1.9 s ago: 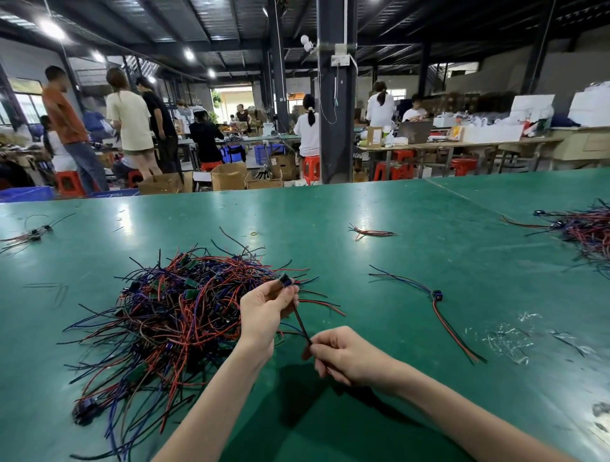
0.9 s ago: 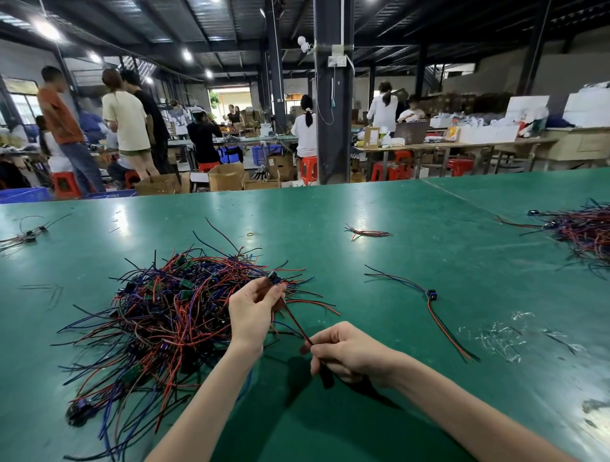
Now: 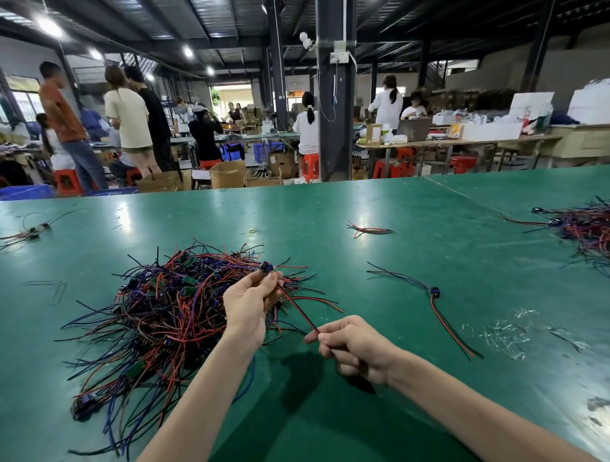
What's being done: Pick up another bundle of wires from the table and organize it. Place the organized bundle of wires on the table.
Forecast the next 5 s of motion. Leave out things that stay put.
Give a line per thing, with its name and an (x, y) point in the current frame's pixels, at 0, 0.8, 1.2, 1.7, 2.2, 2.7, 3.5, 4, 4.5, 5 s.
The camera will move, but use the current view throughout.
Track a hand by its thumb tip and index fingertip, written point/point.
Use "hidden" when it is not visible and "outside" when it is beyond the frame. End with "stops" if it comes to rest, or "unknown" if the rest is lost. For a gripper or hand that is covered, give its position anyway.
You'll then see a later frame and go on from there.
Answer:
red, black and blue wire bundle with connector: (267, 269) (265, 270) (262, 272) (270, 273) (273, 275) (278, 279) (359, 265) (438, 282) (436, 285) (439, 288)
left hand: (274, 277)/(276, 273) (274, 278)/(274, 273) (270, 280)/(271, 275) (278, 280)/(278, 275) (280, 284)/(280, 277) (285, 289)/(284, 282) (322, 300)/(325, 294) (317, 302)/(327, 298) (318, 309)/(328, 305) (320, 311)/(331, 308)
right hand: (318, 340)/(306, 344) (306, 344)/(297, 349) (308, 345)/(299, 350) (326, 347)/(310, 350) (332, 350)/(313, 353) (320, 357)/(311, 356) (353, 289)/(356, 296) (442, 299)/(448, 302) (437, 287)/(446, 295) (444, 283)/(453, 295)

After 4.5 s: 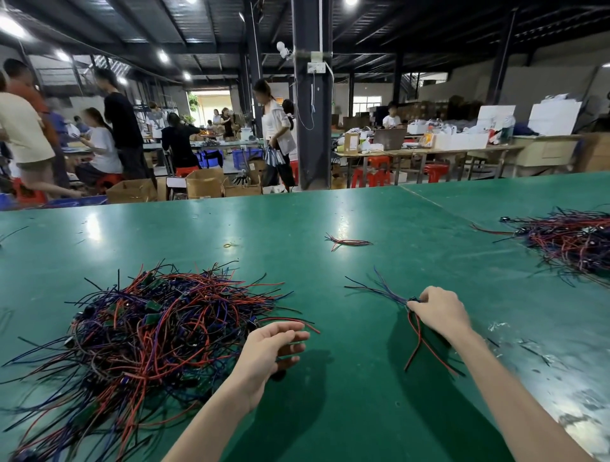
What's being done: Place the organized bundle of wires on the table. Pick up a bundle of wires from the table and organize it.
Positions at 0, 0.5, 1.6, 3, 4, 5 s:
red, black and blue wire bundle with connector: hidden hidden hidden (307, 333) (306, 356) (300, 357)
left hand: (293, 334)/(304, 329) (296, 335)/(307, 331) (185, 284)/(191, 281) (311, 331)/(313, 332) (315, 345)/(307, 352) (308, 348)/(313, 355)
right hand: (414, 304)/(423, 311) (420, 299)/(430, 311) (374, 315)/(383, 310) (309, 326)/(307, 333) (354, 293)/(350, 299) (361, 290)/(356, 304)

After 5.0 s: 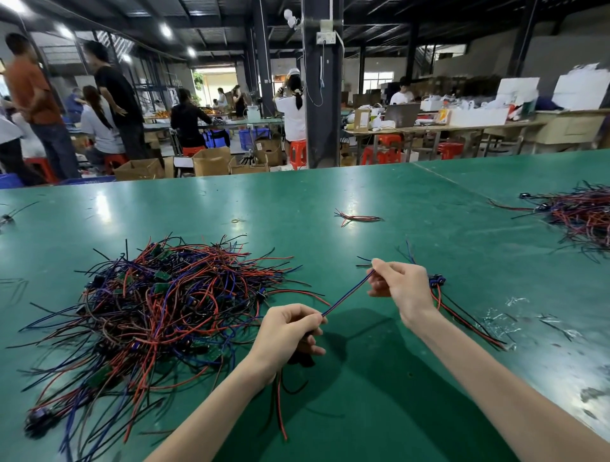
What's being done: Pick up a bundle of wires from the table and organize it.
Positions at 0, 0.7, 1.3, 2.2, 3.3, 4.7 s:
red, black and blue wire bundle with connector: (311, 327) (295, 321) (315, 332) (330, 315) (314, 297) (257, 276)
left hand: (319, 318)/(324, 325) (300, 312)/(307, 320) (326, 324)/(334, 331) (328, 325)/(338, 315) (318, 312)/(316, 303) (265, 284)/(261, 279)
right hand: (373, 261)/(368, 276) (348, 256)/(340, 274) (370, 267)/(375, 286) (370, 255)/(363, 277) (309, 329)/(313, 337) (302, 348)/(295, 358)

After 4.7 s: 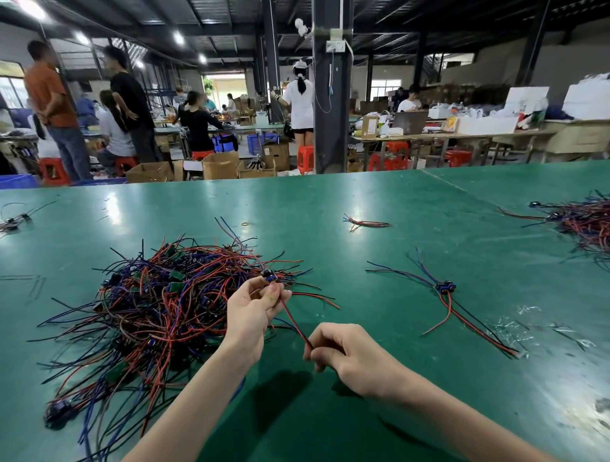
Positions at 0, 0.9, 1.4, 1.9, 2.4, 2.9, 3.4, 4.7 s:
red, black and blue wire bundle with connector: (269, 277) (276, 288) (269, 280) (272, 276) (273, 280) (278, 283) (280, 284) (302, 294)
left hand: (276, 286)/(273, 281) (288, 293)/(281, 294) (281, 285)/(272, 285) (284, 282)/(274, 283) (285, 288)/(274, 285) (289, 290)/(278, 286) (291, 292)/(281, 289) (313, 304)/(303, 299)
right hand: (313, 350)/(307, 359) (311, 353)/(300, 362) (310, 359)/(306, 368) (319, 362)/(311, 372) (318, 365)/(311, 380) (317, 366)/(312, 379) (323, 370)/(308, 364) (311, 334)/(316, 352)

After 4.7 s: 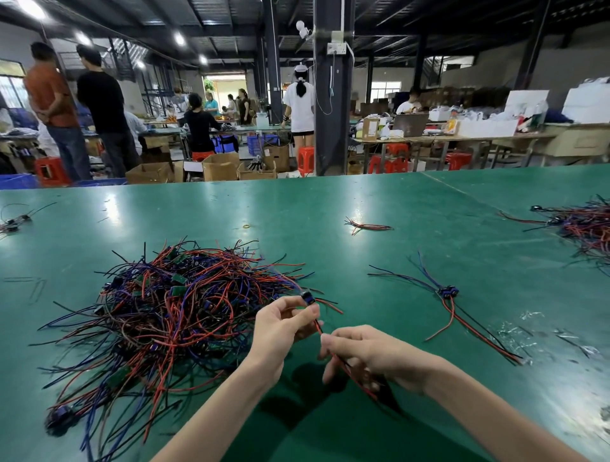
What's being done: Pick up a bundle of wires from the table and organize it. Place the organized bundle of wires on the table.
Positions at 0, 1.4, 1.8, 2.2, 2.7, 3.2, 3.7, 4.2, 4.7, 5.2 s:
red, black and blue wire bundle with connector: (308, 298) (438, 291) stops
red, black and blue wire bundle with connector: hidden hidden hidden hidden (203, 202) (336, 285) (347, 293) (349, 299) (348, 310) (356, 302)
left hand: (319, 309)/(308, 303) (325, 322)/(332, 322) (199, 257)/(202, 247) (179, 265)/(181, 266) (194, 192)/(199, 192) (301, 279)/(303, 278) (340, 355)/(342, 342) (343, 376)/(351, 359) (354, 341)/(356, 344) (335, 341)/(355, 338)
right hand: (317, 339)/(322, 357) (450, 284)/(450, 283) (411, 300)/(389, 300) (386, 316)/(372, 315) (382, 317)/(369, 318) (342, 301)/(325, 302) (348, 302)/(338, 304) (347, 308)/(343, 305) (336, 323)/(330, 305) (348, 303)/(340, 296)

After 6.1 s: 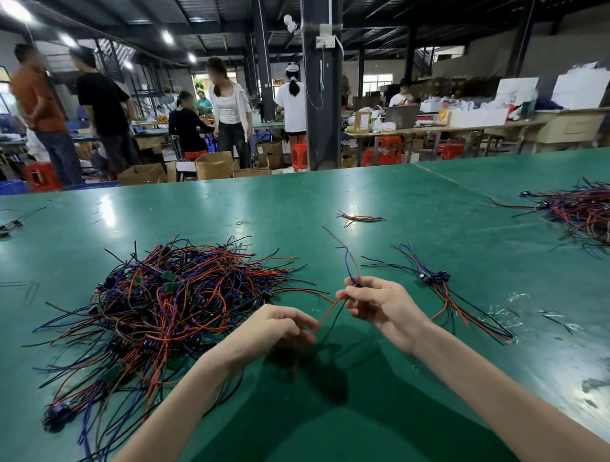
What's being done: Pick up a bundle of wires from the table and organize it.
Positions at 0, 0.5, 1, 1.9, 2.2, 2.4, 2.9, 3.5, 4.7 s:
red, black and blue wire bundle with connector: (355, 288) (323, 314) (323, 330) (313, 328) (309, 330) (301, 325) (314, 338) (311, 330) (300, 322)
left hand: (296, 329)/(319, 326) (319, 326)/(327, 318) (324, 317)/(324, 330) (323, 327)/(320, 327) (318, 320)/(320, 324) (309, 315)/(312, 318) (328, 331)/(328, 338) (324, 324)/(325, 331) (311, 316)/(312, 323)
right hand: (344, 292)/(344, 284) (315, 317)/(314, 312) (319, 316)/(324, 320) (338, 289)/(346, 299) (335, 289)/(342, 297) (330, 297)/(344, 304) (329, 297)/(343, 307) (352, 279)/(368, 288) (351, 274)/(356, 286)

